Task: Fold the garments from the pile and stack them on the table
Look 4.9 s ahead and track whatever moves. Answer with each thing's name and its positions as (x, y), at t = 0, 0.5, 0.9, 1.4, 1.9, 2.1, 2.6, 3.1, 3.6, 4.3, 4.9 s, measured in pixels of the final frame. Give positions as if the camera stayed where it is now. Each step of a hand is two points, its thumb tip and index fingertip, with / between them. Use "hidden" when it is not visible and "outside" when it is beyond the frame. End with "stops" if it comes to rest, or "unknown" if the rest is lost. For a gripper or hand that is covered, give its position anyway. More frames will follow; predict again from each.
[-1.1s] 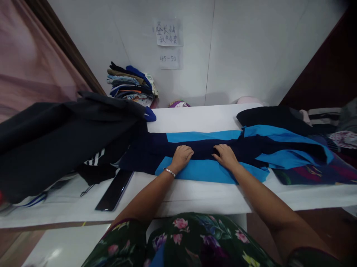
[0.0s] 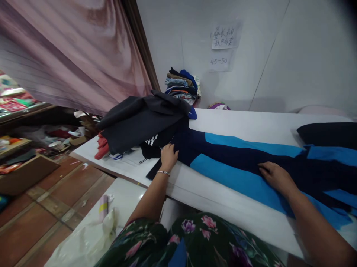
blue and navy hooded jacket: (245, 159) (250, 163) (246, 158) (248, 159) (246, 157) (246, 158) (244, 157) (245, 156) (245, 155) (245, 155) (240, 154)
left hand: (178, 150)/(177, 145) (188, 149)/(189, 147) (189, 147)/(188, 147) (187, 144)/(186, 145) (186, 145)/(186, 145) (184, 145)/(185, 143) (190, 148)/(189, 148) (191, 148)/(190, 148) (194, 150)/(193, 149) (194, 149)/(194, 146) (206, 152)/(207, 150)
right hand: (260, 169)/(256, 166) (302, 195)/(300, 188) (310, 194)/(305, 193) (302, 187)/(300, 188) (297, 183)/(297, 184) (293, 183)/(291, 179) (280, 170)/(277, 171) (272, 168)/(273, 170) (262, 157)/(259, 157) (261, 161)/(258, 160) (262, 161)/(259, 157)

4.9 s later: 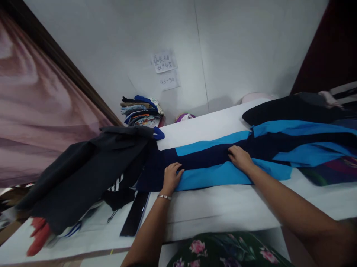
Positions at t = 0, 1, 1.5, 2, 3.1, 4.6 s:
left hand: (184, 168)/(185, 165) (165, 164)/(165, 162) (160, 156)/(159, 154) (160, 155)/(160, 155) (156, 146)/(154, 142) (149, 177)/(144, 178)
right hand: (232, 154)/(228, 152) (233, 158)/(223, 153) (231, 163)/(219, 161) stops

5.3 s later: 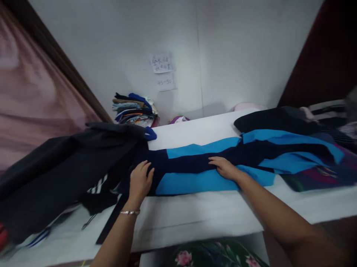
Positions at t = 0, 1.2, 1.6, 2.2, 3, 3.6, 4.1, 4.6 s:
left hand: (151, 169)/(151, 163) (166, 170)/(163, 164) (185, 186)/(184, 179) (185, 185)/(184, 179) (179, 176)/(178, 168) stops
right hand: (219, 167)/(207, 164) (278, 166)/(271, 162) (269, 173)/(264, 167) (266, 170)/(261, 166) (226, 155)/(223, 146) (296, 146)/(301, 135) (329, 127)/(326, 120) (202, 178)/(194, 167)

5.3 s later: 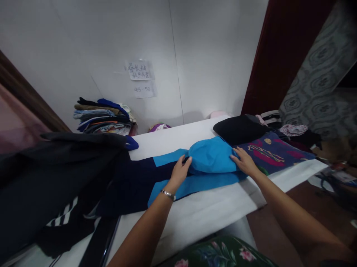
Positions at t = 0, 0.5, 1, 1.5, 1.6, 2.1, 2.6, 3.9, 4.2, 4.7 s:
left hand: (191, 158)/(186, 155) (186, 144)/(185, 141) (176, 163)/(176, 164) (174, 164)/(173, 162) (175, 160)/(174, 156) (195, 168)/(192, 161) (194, 168)/(192, 163) (192, 165)/(188, 161) (191, 166)/(187, 161) (189, 168)/(185, 161)
right hand: (231, 156)/(230, 149) (226, 164)/(224, 156) (218, 159)/(216, 149) (205, 167)/(203, 158) (205, 167)/(203, 158) (206, 143)/(206, 137) (204, 143)/(208, 144) (237, 173)/(232, 159) (236, 174)/(228, 163) (231, 172)/(222, 165)

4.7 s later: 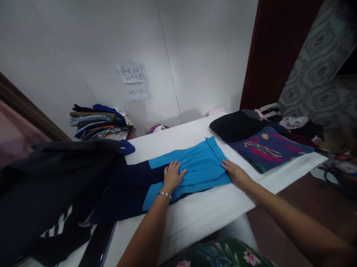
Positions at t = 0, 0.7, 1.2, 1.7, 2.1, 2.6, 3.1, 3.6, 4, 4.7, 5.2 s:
blue and navy hooded jacket: (181, 170) (181, 172) (211, 168) (211, 168) (210, 168) (200, 172) (189, 180) (186, 182) (185, 177) stops
left hand: (185, 170)/(181, 163) (186, 176)/(183, 167) (207, 178)/(203, 166) (187, 175)/(183, 166) (154, 172)/(146, 175) (145, 176)/(137, 171) (144, 178)/(137, 175) (181, 174)/(181, 173) (198, 175)/(195, 163) (197, 178)/(190, 167) (196, 177)/(190, 166)
right hand: (227, 171)/(219, 165) (220, 154)/(219, 155) unknown

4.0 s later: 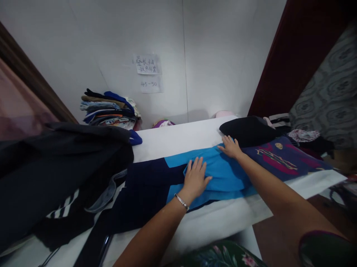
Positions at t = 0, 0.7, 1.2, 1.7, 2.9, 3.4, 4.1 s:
blue and navy hooded jacket: (195, 176) (195, 178) (194, 177) (197, 182) (197, 182) (197, 182) (202, 181)
left hand: (208, 176)/(204, 163) (205, 178)/(199, 166) (204, 177)/(198, 166) (204, 178)/(198, 166) (204, 179)/(198, 166) (207, 179)/(200, 166) (143, 174)/(136, 172)
right hand: (217, 147)/(220, 139) (224, 145)/(224, 140) (229, 173)/(229, 161) (224, 166)/(224, 155) (216, 161)/(216, 153) (214, 177)/(212, 164) (192, 183)/(191, 169)

